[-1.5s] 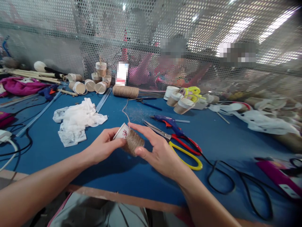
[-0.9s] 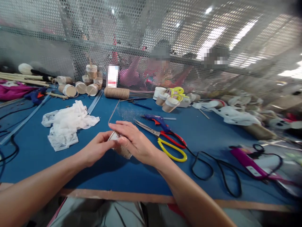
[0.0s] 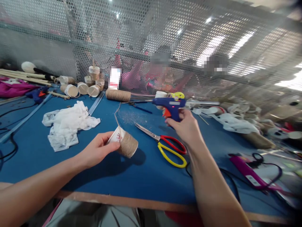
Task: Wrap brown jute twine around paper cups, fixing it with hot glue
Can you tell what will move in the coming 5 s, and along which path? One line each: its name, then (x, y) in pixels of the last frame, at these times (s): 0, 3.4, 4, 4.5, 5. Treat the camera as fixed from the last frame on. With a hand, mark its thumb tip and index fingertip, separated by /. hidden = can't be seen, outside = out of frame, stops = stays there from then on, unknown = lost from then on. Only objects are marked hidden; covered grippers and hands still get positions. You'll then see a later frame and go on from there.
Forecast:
twine-wrapped paper cup: (124, 143) (122, 137) stops
blue hot glue gun: (170, 105) (155, 141) stops
right hand: (164, 117)/(166, 114) (150, 146)/(149, 144) stops

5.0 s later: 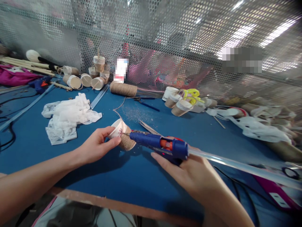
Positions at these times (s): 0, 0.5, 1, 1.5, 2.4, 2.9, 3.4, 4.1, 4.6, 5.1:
blue hot glue gun: (161, 145) (166, 142) (167, 143) (169, 139) (168, 142) (168, 143) (167, 145) (169, 143) (168, 144) (167, 146)
left hand: (122, 138)/(125, 140) (122, 140)/(124, 140) (122, 141)/(123, 142) (121, 142)/(124, 143) stops
right hand: (155, 152)/(153, 149) (157, 149)/(155, 146) (158, 151)/(155, 147) (159, 146)/(155, 142) (161, 148)/(158, 148) (161, 148)/(156, 146) (162, 149)/(157, 150) (160, 148)/(155, 145) unknown

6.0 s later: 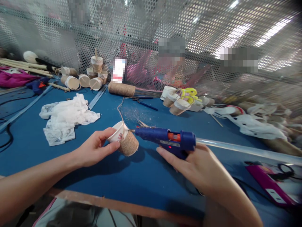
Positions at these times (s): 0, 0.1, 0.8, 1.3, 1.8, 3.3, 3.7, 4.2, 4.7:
blue hot glue gun: (169, 139) (169, 140) (169, 138) (167, 143) (170, 141) (165, 132) (167, 115) (167, 119) (167, 125)
right hand: (161, 143)/(156, 145) (160, 145)/(155, 145) (159, 146)/(174, 164) (157, 153)/(154, 152) (159, 147)/(158, 151) (155, 143)/(165, 149) (163, 118)/(166, 125) (142, 111)/(138, 120) (130, 122)/(130, 123)

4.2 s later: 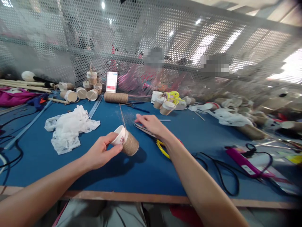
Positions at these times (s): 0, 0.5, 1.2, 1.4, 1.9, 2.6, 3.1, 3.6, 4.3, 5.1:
left hand: (122, 146)/(124, 146) (122, 140)/(123, 143) (124, 144)/(123, 146) (124, 144)/(122, 147) (123, 146)/(123, 148) (123, 147)/(124, 149) (122, 147)/(127, 148) (124, 144)/(125, 140) (122, 142)/(126, 138) (120, 147)/(126, 142)
right hand: (136, 115)/(134, 123) (128, 124)/(128, 126) (131, 126)/(132, 129) (130, 126)/(132, 129) (129, 128)/(129, 130) (128, 128)/(128, 131) (127, 128)/(124, 135) (122, 134)/(121, 132) (119, 136)/(119, 133) (132, 115)/(132, 119)

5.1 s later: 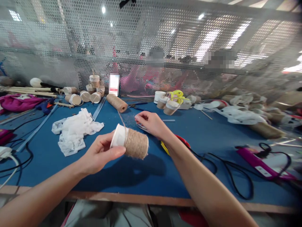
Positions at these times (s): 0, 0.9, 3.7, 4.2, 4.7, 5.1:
twine-wrapped paper cup: (130, 143) (127, 143) (123, 135) stops
blue hot glue gun: hidden (159, 115) (154, 135) (154, 136) (155, 136) (154, 138)
left hand: (124, 149)/(129, 144) (123, 148)/(125, 148) (122, 140)/(124, 142) stops
right hand: (135, 117)/(136, 121) (161, 122)/(162, 118) (144, 141)/(144, 142) (143, 142)/(144, 143) (145, 145)/(143, 143) (142, 143)/(144, 145)

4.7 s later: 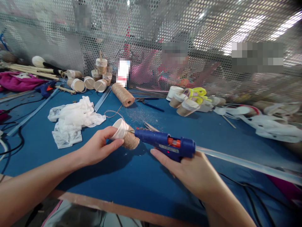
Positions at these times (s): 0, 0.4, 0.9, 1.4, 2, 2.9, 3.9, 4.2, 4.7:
twine-wrapped paper cup: (126, 134) (125, 135) (125, 135) (125, 136) (124, 135) (127, 137) (129, 139) stops
blue hot glue gun: (168, 144) (166, 147) (167, 147) (166, 147) (164, 149) hidden (177, 142) (178, 140) (179, 141)
right hand: (152, 152)/(150, 150) (149, 150)/(151, 152) (154, 148)/(153, 151) (153, 149)/(156, 154) (152, 150)/(154, 157) unknown

